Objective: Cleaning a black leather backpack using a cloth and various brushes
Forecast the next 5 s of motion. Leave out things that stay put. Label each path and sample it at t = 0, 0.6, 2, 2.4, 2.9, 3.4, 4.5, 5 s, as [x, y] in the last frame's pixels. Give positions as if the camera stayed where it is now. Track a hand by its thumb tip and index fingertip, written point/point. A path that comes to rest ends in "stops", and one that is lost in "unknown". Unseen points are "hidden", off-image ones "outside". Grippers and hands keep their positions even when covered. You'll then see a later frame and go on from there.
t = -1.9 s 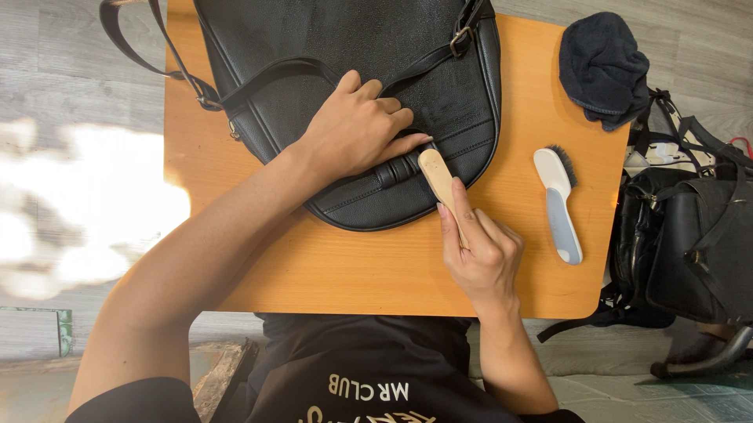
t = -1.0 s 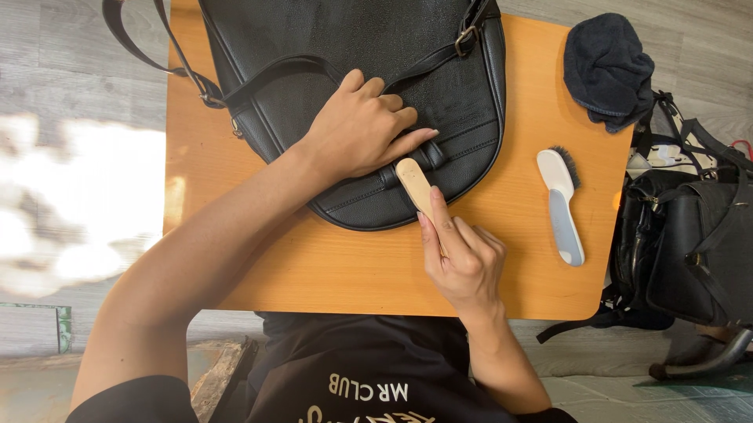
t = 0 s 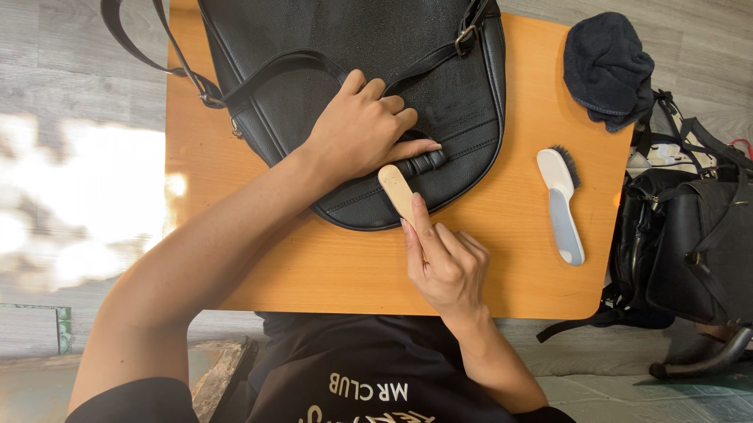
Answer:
wooden brush: [407, 208] [463, 192] [449, 208] [421, 219] [387, 220] [362, 238] [382, 229] [450, 217]
right hand: [408, 222]/[417, 198] [459, 203]/[474, 181] [443, 228]/[455, 204] [417, 240]/[428, 214] [386, 239]/[393, 212] [372, 250]/[371, 227] [385, 246]/[390, 219] [439, 237]/[453, 214]

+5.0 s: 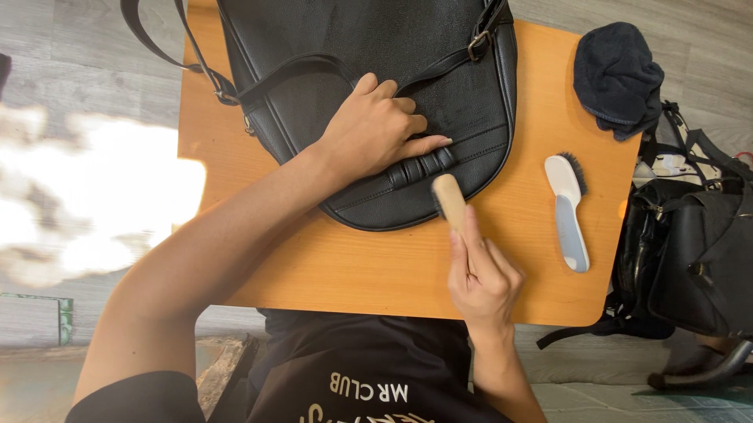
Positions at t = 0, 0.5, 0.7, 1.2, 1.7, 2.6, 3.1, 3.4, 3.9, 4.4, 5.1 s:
wooden brush: [459, 219] [455, 218] [430, 236] [557, 220] [616, 170] [590, 172] stops
dark navy cloth: [618, 79] [618, 79] [618, 79] [618, 79] [618, 79] [623, 67] [709, 112] [472, 182] [354, 215] [428, 197] [433, 196]
right hand: [447, 239]/[462, 216] [461, 237]/[473, 212] [450, 245]/[455, 222] [547, 238]/[574, 218] [612, 187]/[633, 157] [597, 86]/[669, 37] [704, 121]/[749, 92] [474, 200]/[471, 175] [348, 243]/[333, 213] [441, 216]/[423, 202] [423, 219]/[415, 200]

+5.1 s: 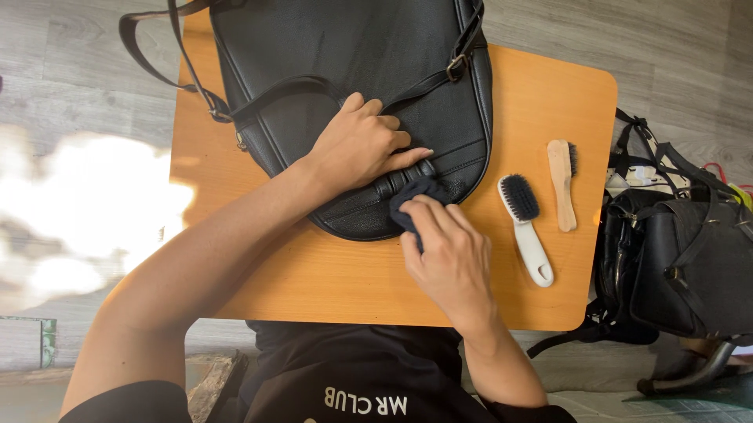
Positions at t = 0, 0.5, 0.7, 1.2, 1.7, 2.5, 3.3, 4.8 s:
dark navy cloth: [420, 207] [420, 205] [453, 190] [465, 179] [427, 199] [455, 185] [440, 198] [588, 103]
right hand: [411, 228]/[403, 211] [426, 228]/[411, 210] [460, 203]/[449, 188] [467, 196]/[457, 182] [414, 222]/[410, 204] [462, 202]/[451, 183] [427, 218]/[425, 199] [512, 239]/[542, 225]

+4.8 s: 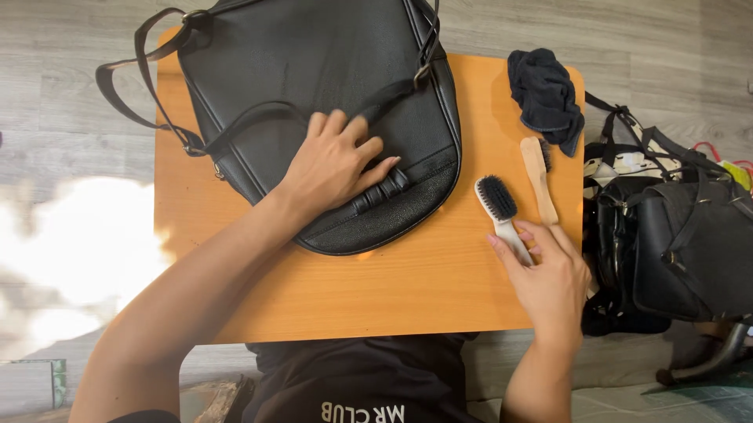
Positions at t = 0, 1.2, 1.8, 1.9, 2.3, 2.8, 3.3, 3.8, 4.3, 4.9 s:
black leather backpack: [320, 118] [320, 118] [325, 114] [325, 112] [326, 112] [379, 84] [271, 104] [325, 137] [330, 139] [331, 147]
white and grey plastic brush: [506, 227] [498, 220] [496, 220] [496, 221] [497, 220] [499, 221] [498, 218] [508, 214] [528, 216] [536, 212]
left hand: [394, 162]/[369, 156] [430, 267]/[445, 206] [413, 223]/[414, 210] [428, 221]/[407, 204] [438, 215]/[416, 214] [448, 143]/[409, 172] [201, 211]/[221, 203] [323, 352]/[339, 369] [346, 88]/[332, 16] [339, 38]/outside
right hand: [490, 240]/[517, 223] [484, 225]/[504, 216] [483, 227]/[502, 216] [483, 228]/[502, 217] [484, 228]/[503, 216] [486, 228]/[504, 220] [488, 230]/[503, 220] [501, 227]/[518, 220] [517, 228]/[528, 219] [529, 228]/[544, 211]

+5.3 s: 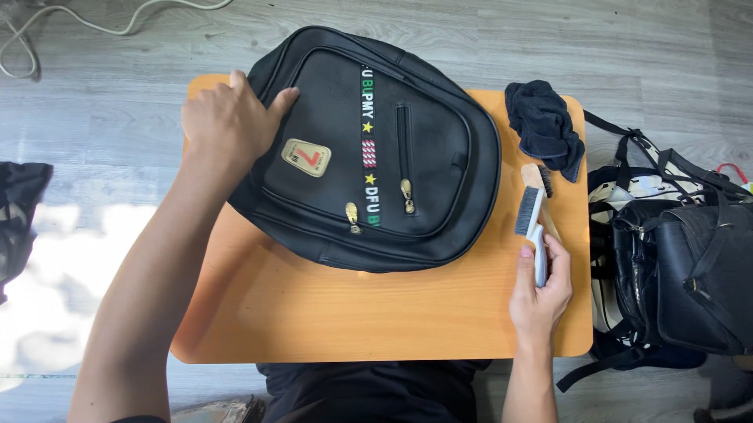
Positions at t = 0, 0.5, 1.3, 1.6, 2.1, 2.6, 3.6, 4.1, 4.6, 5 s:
black leather backpack: [359, 153] [371, 177] stops
wooden brush: [542, 203] [542, 203] [542, 203] [542, 203] [542, 203] [541, 205] [379, 134] [345, 114] [326, 147] [345, 116]
white and grey plastic brush: [534, 234] [535, 234] [545, 280] [411, 326] [397, 310] stops
left hand: [297, 91]/[236, 97] [331, 153]/[299, 115] [397, 221]/[395, 164] [343, 165]/[336, 130] [351, 184]/[349, 165] [388, 265]/[377, 248] [274, 115]/[271, 81] [268, 118]/[286, 89] stops
right hand: [526, 251]/[544, 237] [520, 246]/[542, 234] [536, 296]/[541, 280] [419, 325]/[407, 311] [399, 314]/[398, 298] [528, 219]/[560, 196] [374, 155]/[369, 99] [339, 131]/[327, 97] [334, 151]/[311, 129] [344, 136]/[326, 116]

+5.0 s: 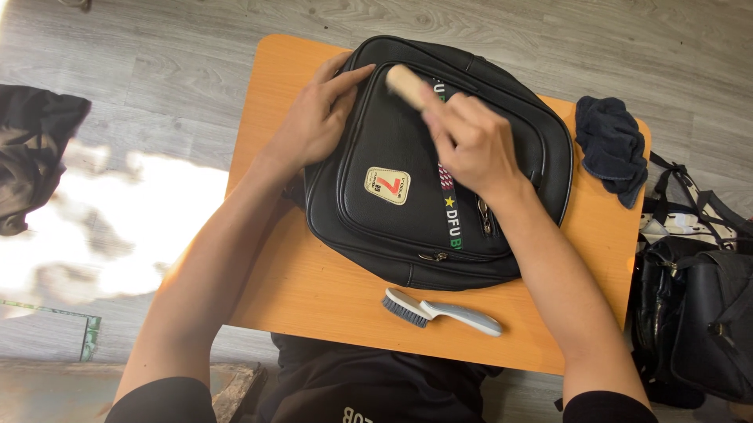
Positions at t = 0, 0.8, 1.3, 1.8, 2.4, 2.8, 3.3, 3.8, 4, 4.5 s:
wooden brush: [424, 101] [400, 115] [411, 92] [413, 93] [400, 123] [392, 143] [389, 154] [391, 151] [394, 152] [387, 200]
right hand: [426, 121]/[415, 97] [410, 124]/[399, 95] [416, 107]/[406, 78] [413, 113]/[403, 86] [407, 137]/[394, 113] [401, 147]/[388, 130] [401, 161]/[385, 139] [403, 169]/[382, 150] [406, 165]/[384, 148] [408, 192]/[374, 188]

